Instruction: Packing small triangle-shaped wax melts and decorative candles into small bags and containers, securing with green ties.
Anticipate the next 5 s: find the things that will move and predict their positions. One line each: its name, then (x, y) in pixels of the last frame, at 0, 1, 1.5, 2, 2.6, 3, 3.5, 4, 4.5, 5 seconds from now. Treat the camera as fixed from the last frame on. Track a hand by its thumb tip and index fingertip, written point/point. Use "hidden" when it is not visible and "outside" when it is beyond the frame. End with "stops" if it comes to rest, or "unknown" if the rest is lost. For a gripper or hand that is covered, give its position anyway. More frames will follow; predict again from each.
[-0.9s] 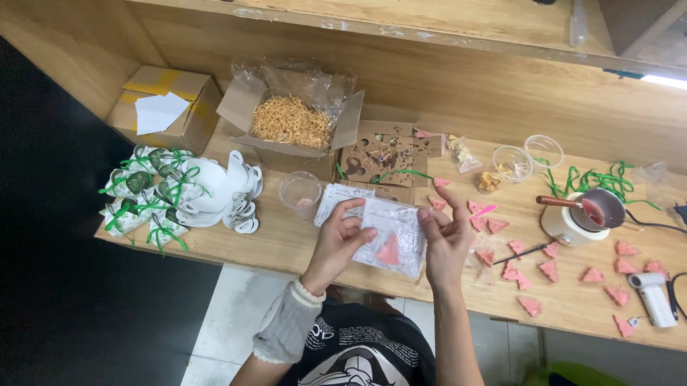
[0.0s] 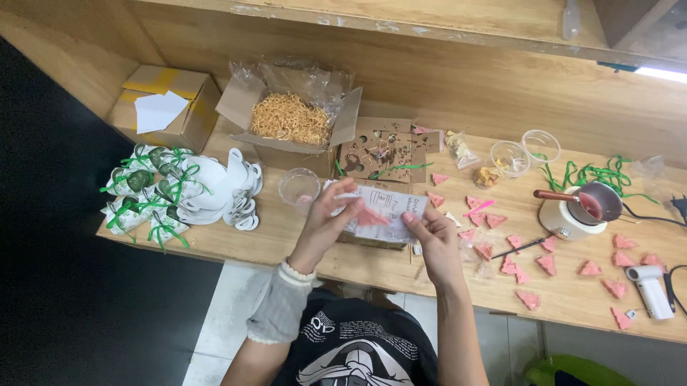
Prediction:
small clear bag with pink triangle wax melt and printed slip: (383, 214) (397, 227) (390, 238) (364, 216) (375, 215) (376, 217) (427, 209) (384, 214) stops
white and green petal-fold gift box: hidden hidden hidden hidden (215, 177) (230, 175) (330, 168) (383, 202) (388, 208) (382, 211)
left hand: (364, 204)/(360, 185) (379, 233)/(377, 221) (395, 244)/(400, 238) (367, 214)/(354, 202) (237, 189)/(229, 184) (215, 174)/(213, 177) (358, 218)/(363, 213) (399, 249)/(391, 245) (397, 236)/(383, 189) (343, 197)/(343, 185)
right hand: (404, 218)/(397, 211) (411, 213)/(413, 205) (406, 210)/(402, 214) (370, 224)/(367, 218) (385, 214)/(379, 211) (385, 217)/(378, 214) (440, 208)/(428, 200) (384, 208)/(390, 201) (416, 209)/(417, 203) (407, 233)/(419, 209)

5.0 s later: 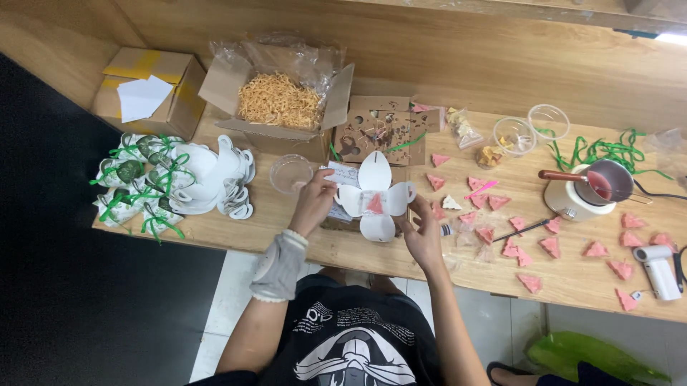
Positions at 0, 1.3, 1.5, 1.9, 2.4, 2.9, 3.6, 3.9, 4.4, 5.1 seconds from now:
white and green petal-fold gift box: (375, 198) (386, 208) (386, 207) (387, 207) (384, 207) (386, 209) (384, 213) (374, 200) (363, 199) (361, 196)
left hand: (333, 186)/(333, 173) (383, 197)/(378, 195) (382, 199)/(379, 195) (381, 199)/(380, 196) (381, 196)/(378, 194) (379, 197)/(378, 197) (330, 190)/(328, 185) (273, 167)/(274, 164) (282, 104)/(273, 99) (270, 88)/(276, 78)
right hand: (401, 220)/(413, 194) (428, 201)/(419, 192) (402, 201)/(401, 189) (404, 200)/(399, 190) (400, 203)/(397, 194) (392, 202)/(390, 193) (401, 190)/(392, 192) (403, 190)/(389, 190) (378, 181)/(374, 167) (283, 85)/(289, 67)

